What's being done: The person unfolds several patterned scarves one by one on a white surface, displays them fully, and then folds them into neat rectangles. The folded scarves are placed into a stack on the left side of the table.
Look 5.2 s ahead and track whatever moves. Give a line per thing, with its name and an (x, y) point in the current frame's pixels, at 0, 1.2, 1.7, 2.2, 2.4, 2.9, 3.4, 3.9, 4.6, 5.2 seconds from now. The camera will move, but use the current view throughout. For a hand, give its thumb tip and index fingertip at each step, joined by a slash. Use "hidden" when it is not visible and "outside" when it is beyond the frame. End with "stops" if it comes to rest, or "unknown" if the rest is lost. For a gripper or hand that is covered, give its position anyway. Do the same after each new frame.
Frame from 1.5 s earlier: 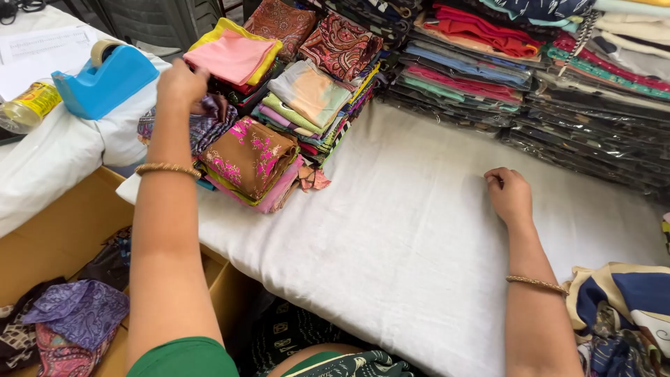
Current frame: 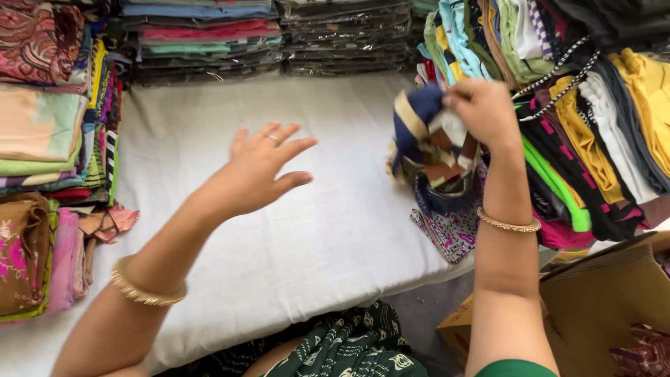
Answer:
abstract-print scarf with beige border: (431, 134) (261, 133) (253, 134) (245, 131) (261, 136) (278, 145) (260, 149) (268, 159) (280, 154) (292, 163)
olive floral scarf with navy border: (445, 195) (445, 132) (435, 200) (446, 202) stops
left hand: (312, 178)/(315, 143) (215, 134)/(200, 112) (168, 123)/(171, 118) (264, 160)/(268, 142) (254, 153)/(254, 151) (288, 128)/(285, 119) (250, 117)/(248, 104) (268, 124)/(271, 115) (300, 129)/(301, 123) (319, 140)/(312, 73)
right hand: (445, 101)/(446, 94) (486, 100)/(493, 92) (432, 160)/(432, 141) (289, 108)/(291, 102) (320, 65)/(321, 59) (313, 104)/(308, 100) (311, 131)/(305, 116) (289, 138)/(287, 114) (324, 73)/(320, 73) (333, 107)/(317, 94)

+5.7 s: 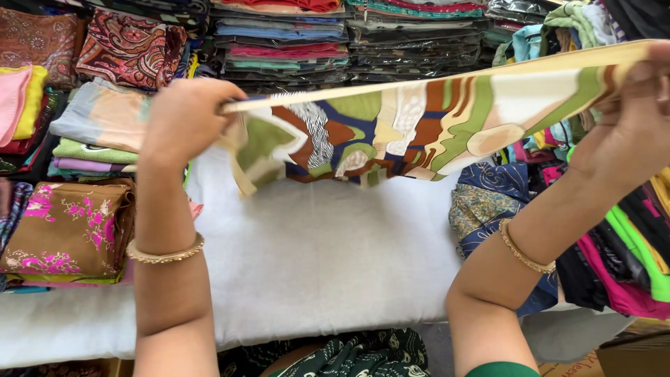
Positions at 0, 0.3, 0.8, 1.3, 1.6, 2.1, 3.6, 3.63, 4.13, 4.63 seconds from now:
abstract-print scarf with beige border: (372, 134) (405, 165) (380, 213) (404, 203) (398, 184) (379, 146) (353, 225) (353, 228) (345, 211) (335, 190)
left hand: (239, 118)/(245, 100) (118, 59)/(129, 56) (409, 201)/(417, 188) (399, 168)/(401, 121) (346, 162)/(360, 152) (227, 77)/(242, 57) (161, 273)/(158, 259) (153, 278)/(150, 264) (227, 180)/(247, 161) (253, 161)/(251, 155)
right hand: (635, 67)/(642, 57) outside (478, 120)/(472, 100) (471, 161)/(461, 146) (571, 93)/(572, 79) (606, 62)/(631, 40) (588, 316)/(579, 310) (591, 323)/(584, 315) (468, 161)/(466, 156) (439, 139)/(442, 131)

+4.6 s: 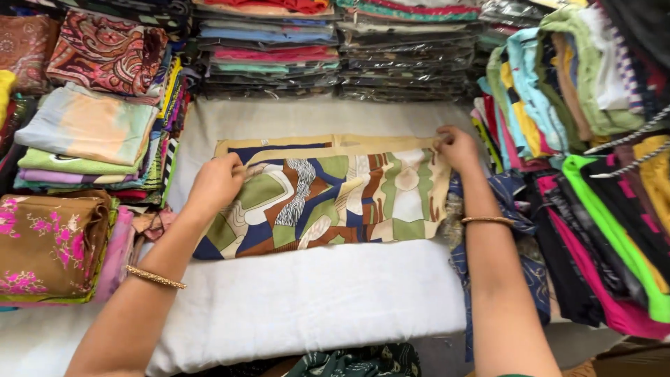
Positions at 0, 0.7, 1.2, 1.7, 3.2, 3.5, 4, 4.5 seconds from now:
abstract-print scarf with beige border: (327, 199) (327, 197) (328, 156) (352, 128) (319, 187) (337, 166) (340, 161) (356, 120)
left hand: (240, 172)/(237, 166) (229, 152)/(223, 146) (182, 104)/(162, 91) (113, 72)/(107, 66) (180, 179)/(181, 180) (219, 138)/(217, 136) (230, 134)/(228, 132) (199, 103)/(193, 99)
right hand: (435, 143)/(439, 134) (436, 141)/(439, 130) (480, 102)/(485, 105) (504, 85)/(506, 81) (450, 174)/(451, 170) (430, 146)/(430, 142) (449, 133)/(449, 130) (512, 106)/(517, 102)

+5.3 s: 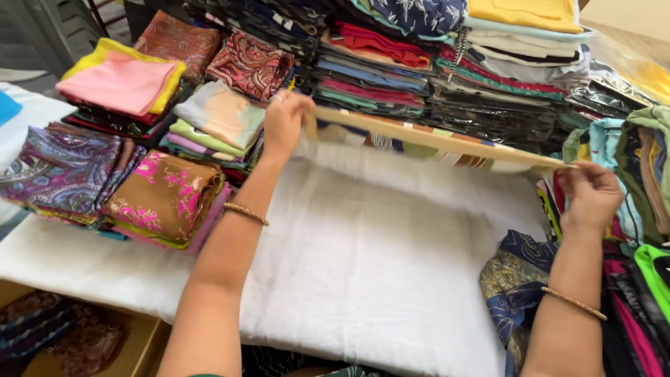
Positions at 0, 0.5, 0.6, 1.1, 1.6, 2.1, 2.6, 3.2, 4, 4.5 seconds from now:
abstract-print scarf with beige border: (424, 141) (407, 193) (406, 192) (356, 169) (343, 174) (360, 172) (333, 171) (314, 161) (327, 168) (177, 1)
left hand: (302, 110)/(310, 108) (303, 183)/(310, 182) (305, 185)/(312, 185) (314, 194)/(316, 189) (307, 192)/(309, 185) (327, 208)/(328, 185) (330, 213)/(322, 188) (342, 194)/(338, 182) (328, 146)/(331, 138) (169, 32)/outside
right hand: (565, 168)/(571, 164) (528, 233)/(526, 227) (528, 221)/(526, 216) (357, 174)/(348, 171) (353, 160)/(343, 147) (404, 191)/(412, 186) (338, 159)/(347, 155) (368, 160)/(371, 164) (379, 157)/(380, 155) (376, 162)/(378, 162)

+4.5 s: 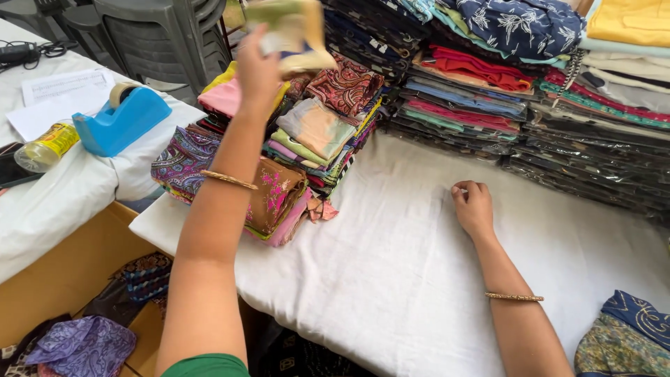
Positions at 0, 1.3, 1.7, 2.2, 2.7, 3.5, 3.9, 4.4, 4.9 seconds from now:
abstract-print scarf with beige border: (288, 37) (247, 86) stops
olive floral scarf with navy border: (628, 340) (628, 340) (628, 340) (641, 273) (479, 145) (492, 259) (522, 275) (479, 219) (451, 217)
left hand: (279, 61)/(267, 32) (408, 169)/(408, 136) (449, 225)/(447, 200) (457, 227)/(458, 198) (464, 173)/(447, 124) (416, 228)/(422, 210) (476, 213)/(493, 211) (376, 132)/(384, 122) (279, 85)/(276, 76)
right hand: (454, 187)/(457, 187) (455, 185)/(459, 179) (525, 264)/(522, 239) outside (609, 149)/(610, 141) (624, 185)/(627, 165) (494, 231)/(492, 194) outside outside

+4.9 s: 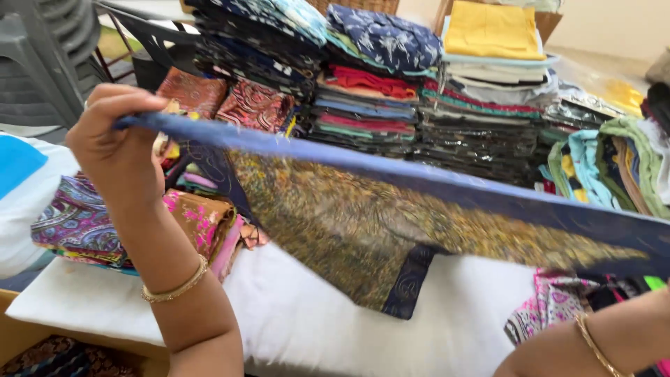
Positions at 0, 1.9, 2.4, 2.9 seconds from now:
olive floral scarf with navy border: (361, 215) (362, 251) (375, 262) (377, 261)
left hand: (170, 116)/(165, 107) (229, 88)/(239, 92) (384, 178)/(387, 151) (381, 202)/(386, 190)

